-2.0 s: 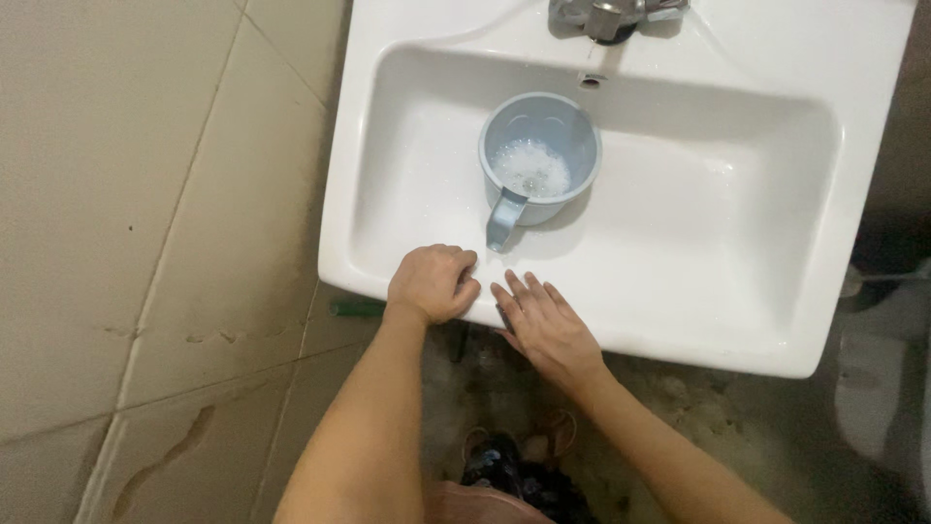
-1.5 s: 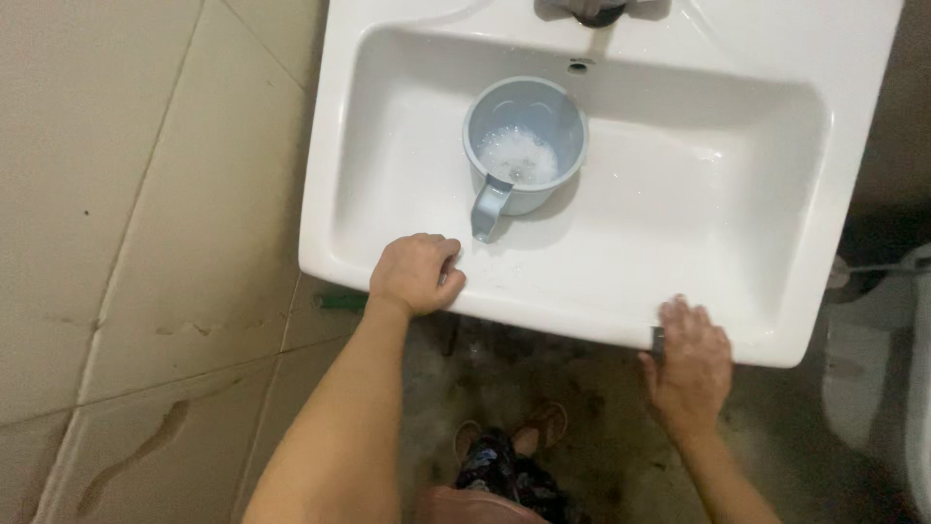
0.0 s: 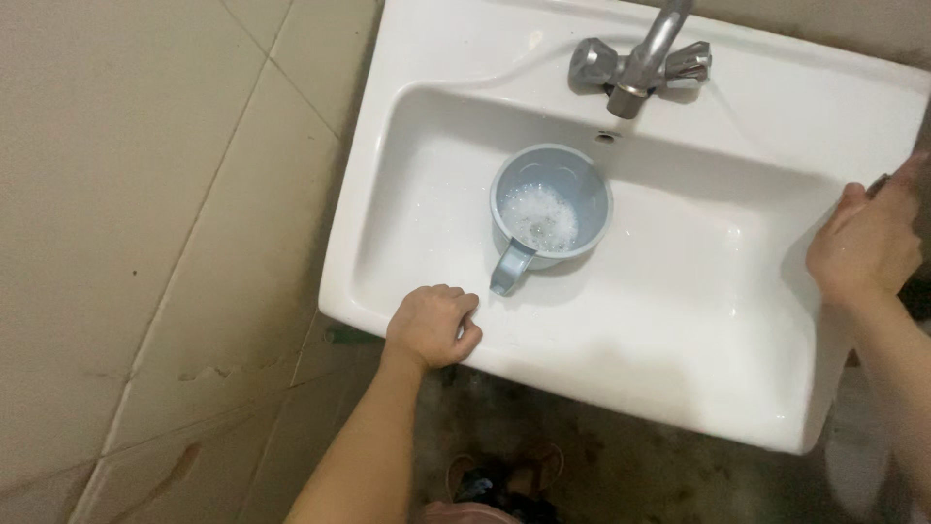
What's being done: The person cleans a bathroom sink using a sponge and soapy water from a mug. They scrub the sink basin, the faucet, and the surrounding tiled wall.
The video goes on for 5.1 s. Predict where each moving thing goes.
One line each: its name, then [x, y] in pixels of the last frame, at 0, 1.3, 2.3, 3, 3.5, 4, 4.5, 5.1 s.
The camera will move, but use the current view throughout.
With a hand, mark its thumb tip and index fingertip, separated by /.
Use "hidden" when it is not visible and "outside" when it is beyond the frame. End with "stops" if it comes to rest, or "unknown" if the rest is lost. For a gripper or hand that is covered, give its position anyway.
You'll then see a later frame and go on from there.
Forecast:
dark green scouring sponge: [882, 189] [803, 410] [888, 124] [847, 96] [759, 111] [830, 132] [781, 64] [850, 79]
left hand: [470, 324]/[462, 320] [465, 325]/[459, 320] [465, 325]/[457, 320] [463, 326]/[455, 322] [463, 326]/[454, 323] [459, 324]/[460, 307] [460, 320]/[470, 257] [446, 305]/[456, 252]
right hand: [857, 200]/[924, 178] [775, 405]/[851, 380] [847, 134]/outside [761, 132]/[879, 75] [679, 174]/[749, 88] [776, 167]/[844, 103] [716, 107]/[780, 41] [760, 140]/[852, 54]

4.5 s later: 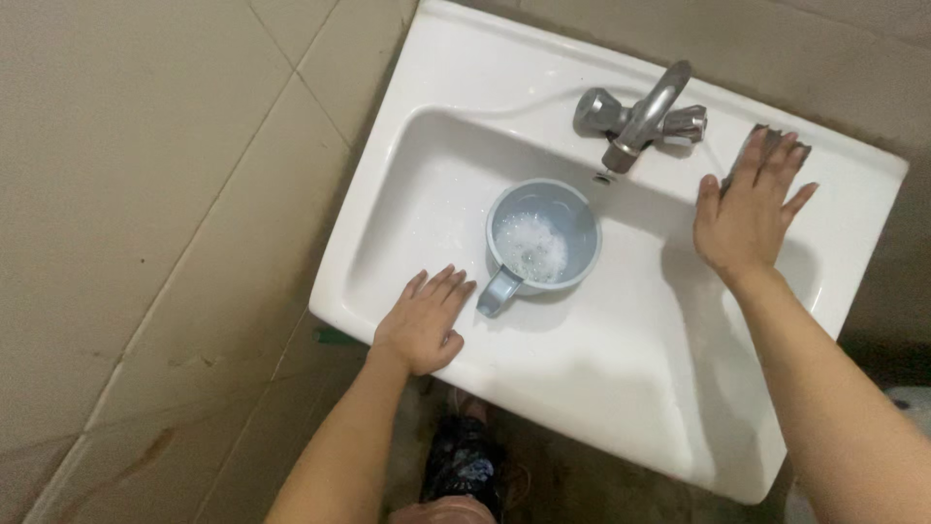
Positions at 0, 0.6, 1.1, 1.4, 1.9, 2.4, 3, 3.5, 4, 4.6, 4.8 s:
dark green scouring sponge: [765, 154] [821, 177] [573, 220] [510, 222] [521, 239] [660, 311] [589, 354] [582, 352] [581, 294] [652, 282] [583, 315]
left hand: [450, 339]/[468, 281] [439, 323]/[455, 274] [432, 321]/[450, 274] [433, 322]/[450, 275] [434, 323]/[453, 277] [433, 322]/[453, 276] [432, 326]/[451, 279] stops
right hand: [706, 182]/[767, 134] [740, 217]/[825, 156] [587, 226]/[578, 214] [523, 230]/[514, 230] [512, 231]/[507, 237] [664, 307]/[652, 306] [584, 382]/[589, 350] [570, 389]/[584, 335] [543, 323]/[567, 272] [611, 310]/[646, 268] [566, 348]/[577, 301]

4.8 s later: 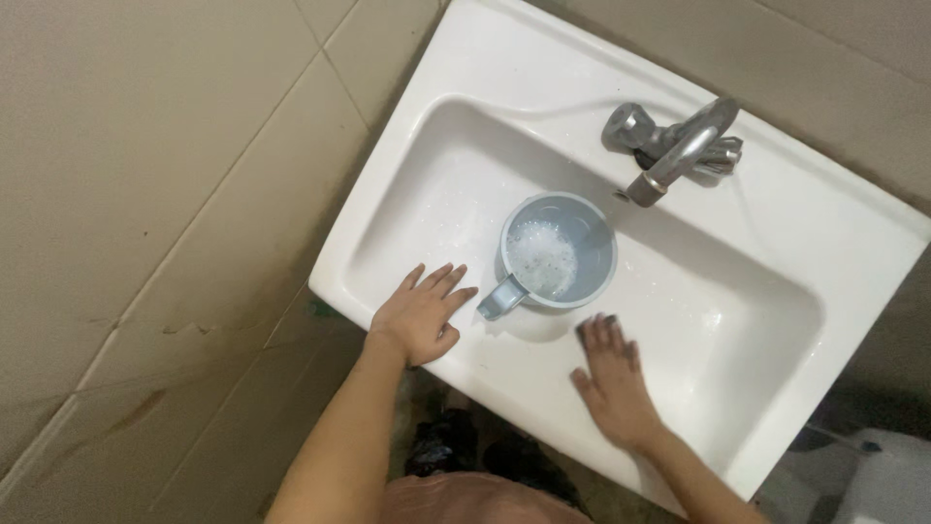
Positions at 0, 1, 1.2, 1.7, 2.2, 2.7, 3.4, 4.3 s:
dark green scouring sponge: [595, 333] [767, 344] [765, 350] [705, 452] [761, 346] [782, 353] [699, 458] [788, 330]
right hand: [574, 364]/[590, 318] [785, 363]/[763, 345] [781, 366]/[766, 357] [706, 476]/[695, 451] [773, 373]/[749, 352] [788, 370]/[780, 362] [697, 483]/[693, 459] [794, 353]/[788, 342]

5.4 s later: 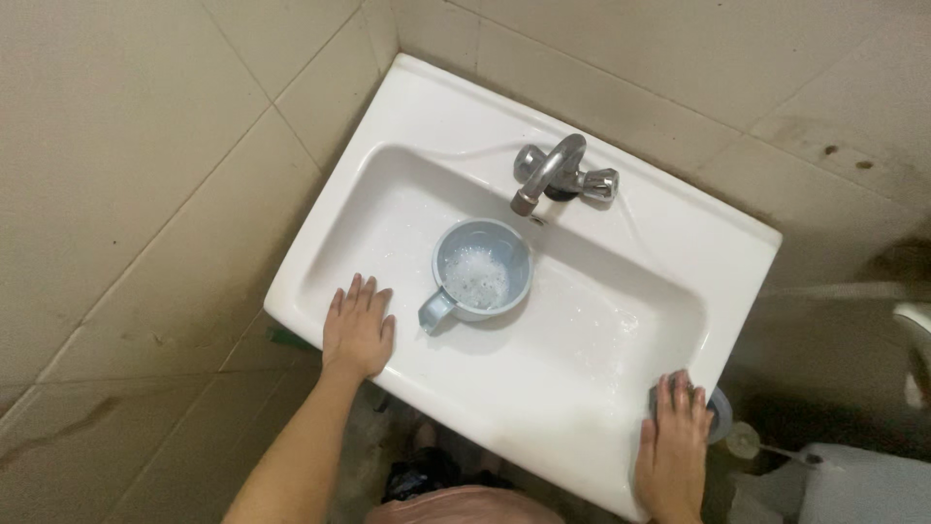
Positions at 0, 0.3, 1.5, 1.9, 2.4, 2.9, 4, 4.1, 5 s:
dark green scouring sponge: [666, 399] [720, 294] [691, 245] [743, 263] [676, 201] [613, 174] [729, 276] [723, 288] [678, 189]
right hand: [648, 419]/[669, 378] [692, 310]/[741, 278] [662, 270]/[699, 224] [708, 265]/[774, 263] [619, 213]/[687, 195] [584, 225]/[601, 172] [680, 286]/[757, 265] [677, 303]/[752, 282] [618, 201]/[685, 181]

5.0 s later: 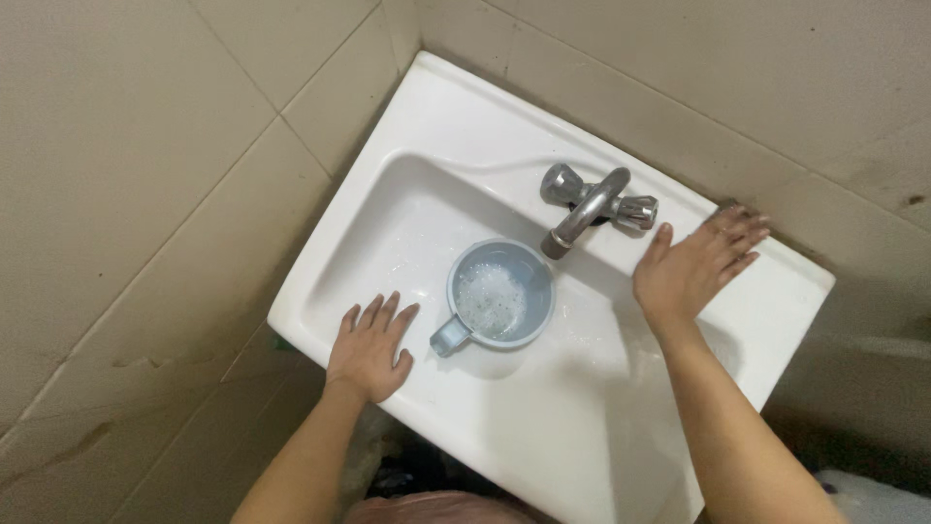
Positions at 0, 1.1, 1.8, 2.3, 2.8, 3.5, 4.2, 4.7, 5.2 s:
dark green scouring sponge: [735, 220] [666, 277] [676, 227] [617, 240] [610, 249] [673, 216] [771, 284] [750, 389] [699, 479]
right hand: [663, 227]/[743, 211] [627, 323]/[658, 272] [589, 270]/[661, 217] [561, 273]/[608, 230] [591, 298]/[600, 246] [606, 275]/[662, 207] [705, 314]/[781, 265] [714, 407]/[773, 374] [678, 506]/[705, 460]

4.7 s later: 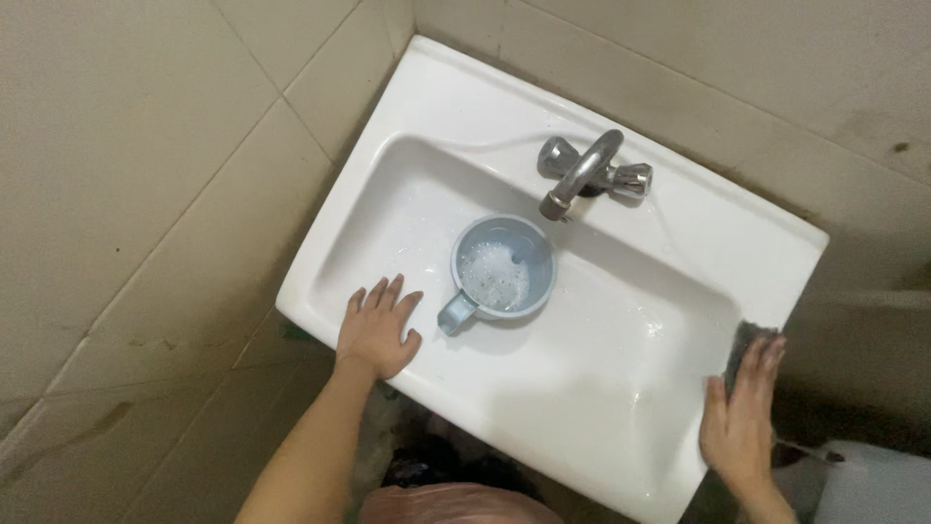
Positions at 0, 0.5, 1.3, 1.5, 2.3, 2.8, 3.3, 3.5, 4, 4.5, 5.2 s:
dark green scouring sponge: [749, 352] [703, 444] [687, 464] [682, 467] [599, 474] [573, 431] [408, 351] [403, 357] [551, 431] [455, 385] [437, 413]
left hand: [412, 335]/[415, 294] [412, 338]/[415, 295] [413, 345]/[415, 302] [411, 342]/[413, 300] [400, 337]/[393, 289] [380, 332]/[395, 294] [359, 318]/[380, 295] [359, 318]/[380, 296] [357, 319]/[383, 295] [354, 321]/[386, 282] [363, 323]/[386, 291]
right hand: [715, 371]/[771, 337] [684, 471]/[709, 426] [673, 487]/[677, 447] [668, 489]/[678, 450] [591, 485]/[595, 453] [563, 443]/[564, 425] [393, 360]/[402, 336] [392, 368]/[396, 339] [553, 441]/[553, 420] [449, 388]/[450, 370] [421, 432]/[428, 387]

